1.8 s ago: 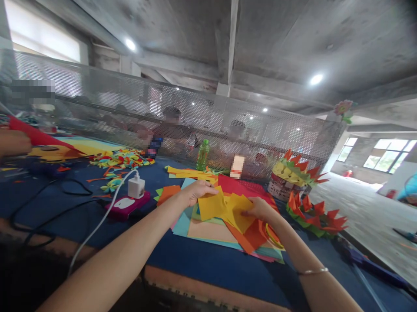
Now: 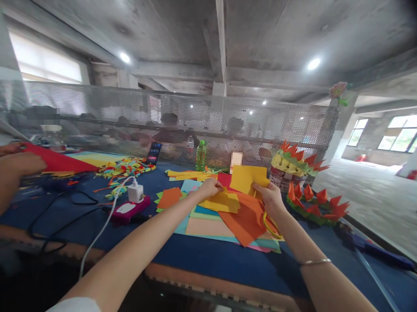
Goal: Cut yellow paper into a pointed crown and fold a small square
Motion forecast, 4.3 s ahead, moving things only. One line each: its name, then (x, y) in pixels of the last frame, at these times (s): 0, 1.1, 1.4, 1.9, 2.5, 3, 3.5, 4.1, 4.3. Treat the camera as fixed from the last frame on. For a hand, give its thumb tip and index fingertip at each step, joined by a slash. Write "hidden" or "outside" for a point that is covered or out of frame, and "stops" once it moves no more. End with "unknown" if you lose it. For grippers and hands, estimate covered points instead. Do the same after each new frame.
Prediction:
yellow paper sheet: (248, 179) (227, 196) (225, 198) (225, 201) (225, 199) (225, 200) (226, 201) (227, 197) (226, 196)
stack of yellow paper pieces: (220, 202) hidden hidden hidden hidden hidden hidden (209, 209) (209, 209)
left hand: (222, 190)/(221, 193) (222, 196)/(217, 181) (218, 204)/(217, 192) (215, 202)/(215, 191) (219, 201)/(219, 193) (215, 201)/(219, 195) (217, 201)/(222, 195) (221, 200)/(222, 196) (222, 197)/(220, 194)
right hand: (252, 184)/(255, 180) (232, 200)/(231, 195) (230, 207)/(227, 195) (230, 207)/(228, 194) (225, 205)/(222, 195) (224, 205)/(222, 199) (233, 194)/(235, 175) (232, 191)/(235, 178) (229, 193)/(229, 190)

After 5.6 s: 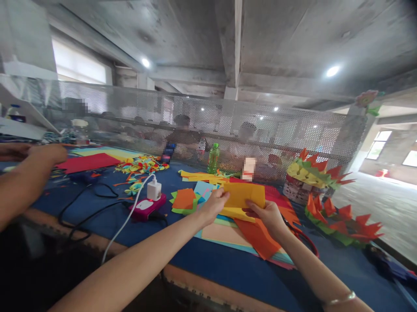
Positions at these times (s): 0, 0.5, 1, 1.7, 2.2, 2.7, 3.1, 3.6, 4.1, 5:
yellow paper sheet: (244, 196) (245, 194) (245, 195) (247, 194) (250, 193) (250, 193) (248, 194) (242, 206) stops
right hand: (246, 202)/(246, 202) (246, 201)/(246, 201) (245, 202)/(245, 201) (248, 201)/(249, 201) (250, 200)/(249, 199) (250, 200)/(250, 200) (248, 200)/(248, 201) (245, 210)/(242, 202) stops

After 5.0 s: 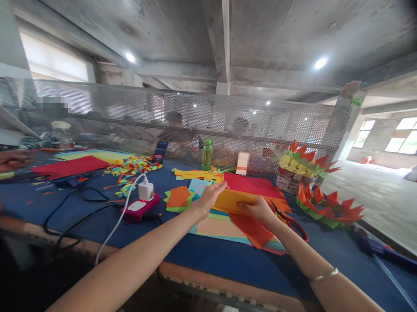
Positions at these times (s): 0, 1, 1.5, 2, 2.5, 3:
left hand: (227, 184)/(229, 191) (224, 184)/(228, 189) (235, 196)/(235, 192) (237, 207)/(238, 203) (237, 211)/(236, 206) (237, 210)/(234, 209)

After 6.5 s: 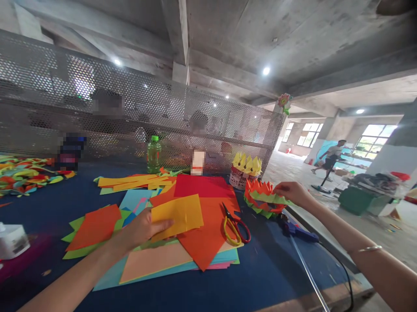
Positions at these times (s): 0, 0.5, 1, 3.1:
yellow pointed paper crown: (247, 164) (247, 164) (246, 164) (155, 194)
right hand: (274, 192)/(277, 194) (265, 168)/(266, 168) (249, 174)/(255, 167) (188, 201)/(180, 187)

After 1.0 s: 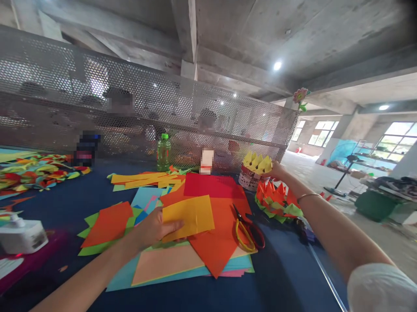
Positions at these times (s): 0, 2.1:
yellow pointed paper crown: (257, 164) (164, 194)
right hand: (261, 174)/(267, 166) (199, 202)/(191, 187)

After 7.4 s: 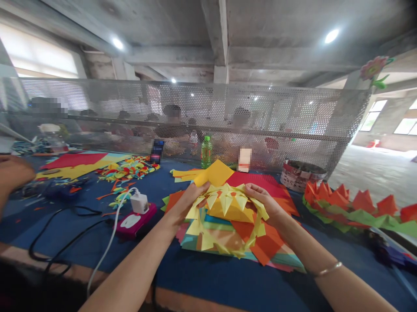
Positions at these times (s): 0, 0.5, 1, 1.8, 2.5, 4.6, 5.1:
yellow paper sheet: (214, 174) (215, 174) (212, 174) (198, 174) (199, 174) (209, 183) (209, 184)
yellow pointed paper crown: (227, 218) (227, 219) (235, 219) (224, 211) (221, 210) (243, 205) (243, 205)
left hand: (213, 183)/(212, 191) (215, 185)/(213, 193) (210, 186)/(217, 186) (204, 184)/(211, 183) (203, 185)/(207, 181) (209, 192)/(212, 189) (208, 191)/(213, 188)
right hand: (244, 189)/(246, 192) (244, 190)/(247, 192) (245, 190)/(246, 191) (247, 184)/(248, 185) (236, 190)/(233, 195) (273, 177)/(276, 172) unknown

